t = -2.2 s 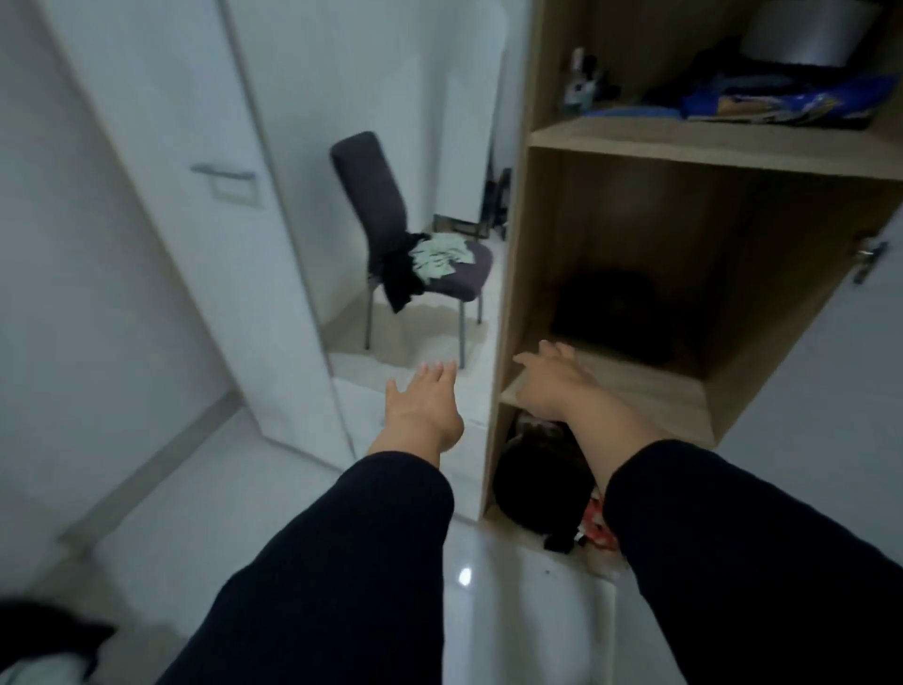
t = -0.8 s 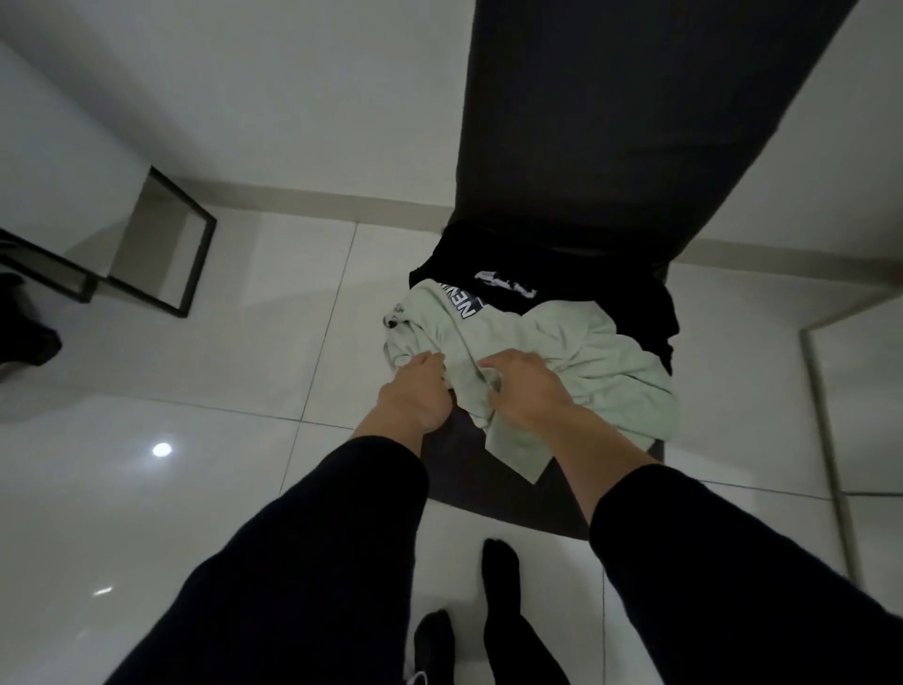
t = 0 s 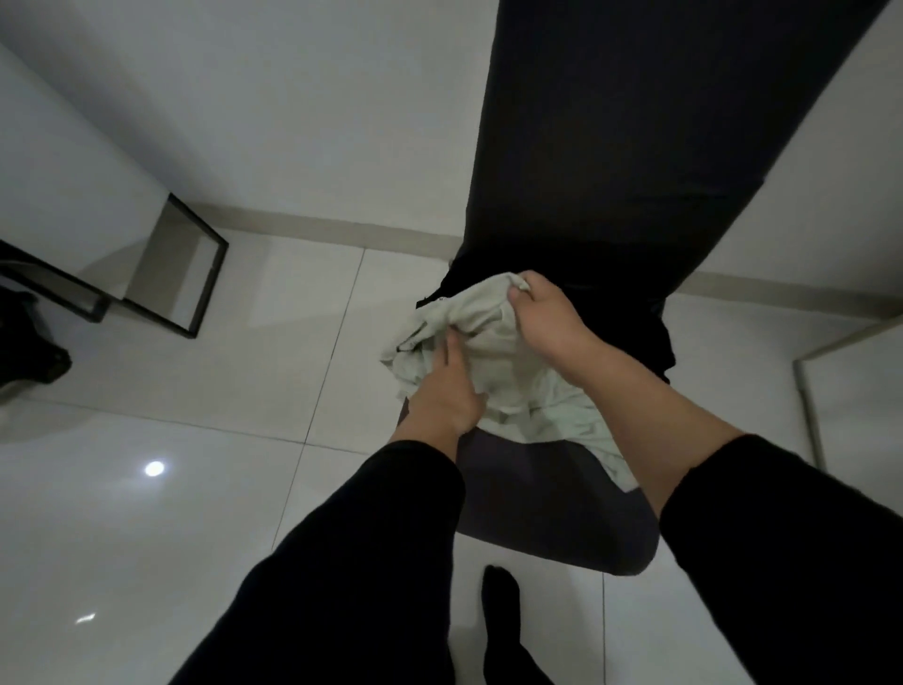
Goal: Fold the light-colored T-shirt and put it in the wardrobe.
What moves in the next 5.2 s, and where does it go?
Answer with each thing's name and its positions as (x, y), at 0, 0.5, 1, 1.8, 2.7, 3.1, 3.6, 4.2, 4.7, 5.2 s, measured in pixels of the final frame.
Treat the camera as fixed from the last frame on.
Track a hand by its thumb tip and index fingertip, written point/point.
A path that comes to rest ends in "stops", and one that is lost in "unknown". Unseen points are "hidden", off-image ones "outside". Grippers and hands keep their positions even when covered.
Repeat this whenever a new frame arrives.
light green printed T-shirt: (505, 370) (891, 497) hidden hidden hidden hidden hidden hidden hidden hidden
left hand: (485, 392)/(445, 324) (550, 253)/(577, 236) unknown
right hand: (510, 282)/(498, 293) outside unknown

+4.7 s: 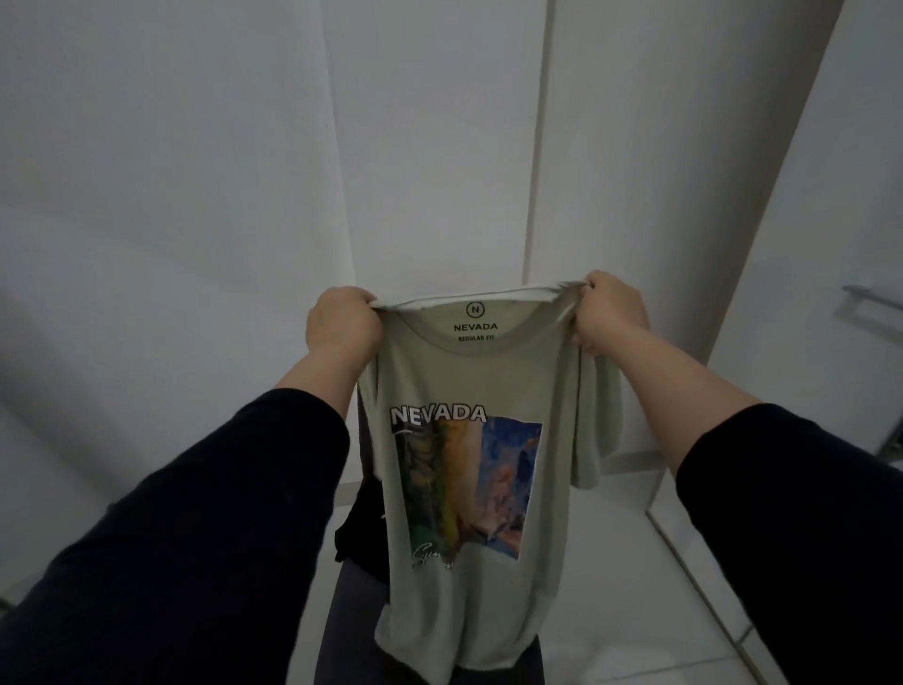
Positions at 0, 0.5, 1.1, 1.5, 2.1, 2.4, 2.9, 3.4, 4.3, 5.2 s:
light green printed T-shirt: (473, 466) (478, 419) (464, 457) (440, 437) (436, 435) (459, 601) (460, 621) (456, 590) (455, 585) (578, 425)
left hand: (356, 321)/(380, 316) (409, 250)/(424, 257) (407, 270)/(429, 278) (406, 276)/(424, 288) (404, 354)/(424, 354) (416, 526)/(438, 527) (415, 555)/(430, 564) (404, 499)/(410, 507) (416, 516)/(413, 528) (564, 336)/(563, 334)
right hand: (588, 289)/(575, 300) (606, 266)/(590, 271) (510, 307)/(490, 296) (484, 299)/(471, 297) (478, 377)/(457, 374) (498, 547)/(479, 542) (506, 582)/(490, 580) (482, 501)/(473, 506) (469, 514)/(475, 529) (598, 376)/(626, 362)

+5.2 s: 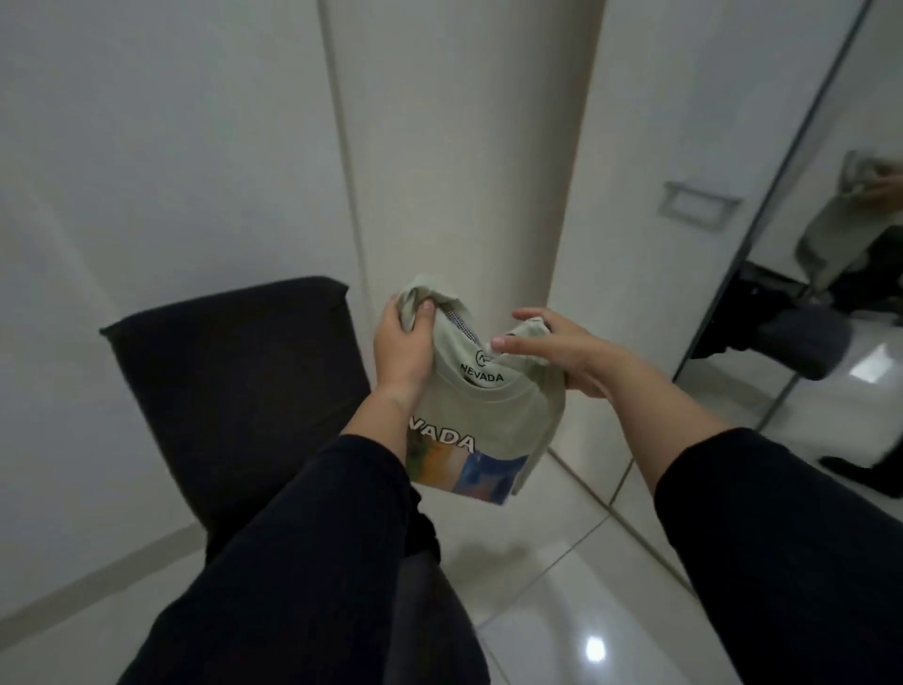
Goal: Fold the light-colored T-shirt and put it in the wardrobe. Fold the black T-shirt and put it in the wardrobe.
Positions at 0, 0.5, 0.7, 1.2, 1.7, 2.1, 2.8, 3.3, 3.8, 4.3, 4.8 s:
light green printed T-shirt: (477, 417) (770, 403) outside outside outside outside outside outside outside outside hidden
left hand: (430, 300)/(426, 295) (718, 254)/(705, 273) (756, 316)/(728, 340) outside outside outside outside outside outside (636, 475)/(617, 439) (303, 545)/(288, 519)
right hand: (487, 347)/(508, 313) (750, 285)/(740, 307) outside outside outside outside outside outside outside (733, 461)/(705, 439) (390, 491)/(379, 476)

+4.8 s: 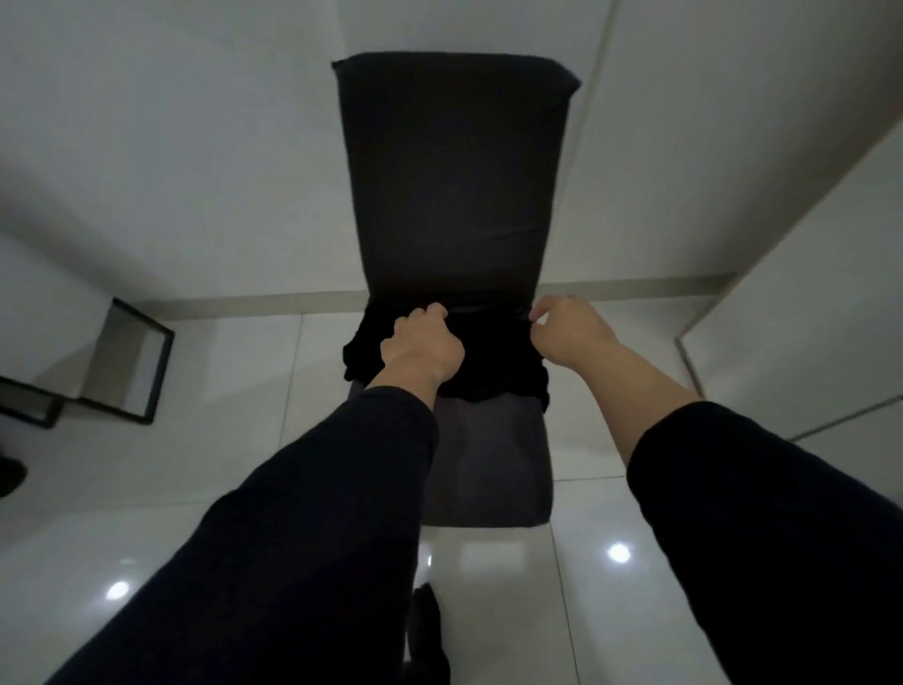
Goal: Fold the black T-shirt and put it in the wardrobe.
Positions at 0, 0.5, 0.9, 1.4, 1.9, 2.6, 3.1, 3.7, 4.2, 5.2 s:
black T-shirt with white lettering: (473, 356) (426, 360) (428, 377) (435, 341) (457, 241) (505, 228) (504, 223) (494, 182) (469, 174) (419, 155)
left hand: (448, 333)/(441, 307) (356, 347)/(349, 341) (366, 360)/(356, 369) (353, 315)/(353, 303) (379, 105)/(375, 121) outside outside outside outside outside
right hand: (542, 325)/(534, 308) (411, 321)/(408, 309) (393, 336)/(400, 308) (413, 274)/(418, 293) (500, 116)/(506, 105) outside outside outside outside outside

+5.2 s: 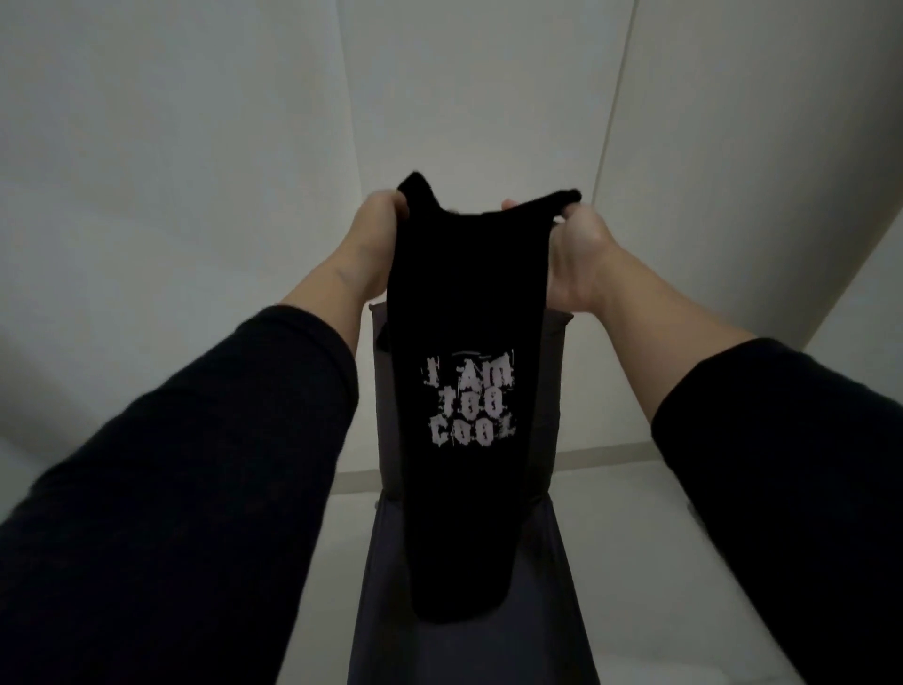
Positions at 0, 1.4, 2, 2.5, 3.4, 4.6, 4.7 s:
black T-shirt with white lettering: (466, 403) outside outside outside (556, 605) hidden hidden
left hand: (418, 215)/(435, 216) (455, 683)/(468, 662) (420, 573)/(418, 573) (438, 593)/(414, 591) outside outside unknown
right hand: (548, 198)/(502, 211) (574, 644)/(543, 652) (539, 555)/(533, 556) (488, 564)/(494, 540) (561, 514)/(571, 528) unknown

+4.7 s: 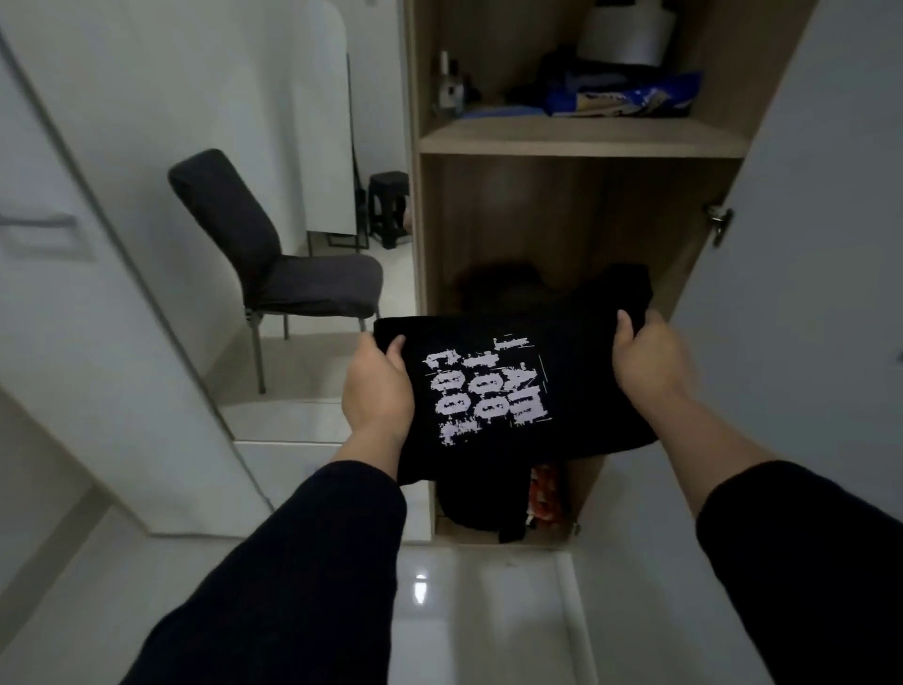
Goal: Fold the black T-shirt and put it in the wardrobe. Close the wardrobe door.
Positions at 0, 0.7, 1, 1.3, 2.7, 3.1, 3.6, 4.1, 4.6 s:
black T-shirt with white lettering: (515, 381) (541, 359) (528, 368) (526, 371) (766, 567) (766, 567) (766, 567) hidden hidden
white wardrobe door: (797, 325) (797, 325) (797, 325) (797, 325) (797, 325) outside outside (680, 195) (611, 114)
left hand: (391, 332)/(381, 347) (474, 332)/(463, 340) (468, 338)/(457, 342) (468, 345)/(454, 348) (730, 294)/(713, 218) outside outside (580, 210)/(520, 114) (442, 145)/(348, 15)
right hand: (628, 307)/(641, 319) (605, 333)/(614, 341) (589, 352)/(600, 354) (588, 358)/(599, 358) outside unknown

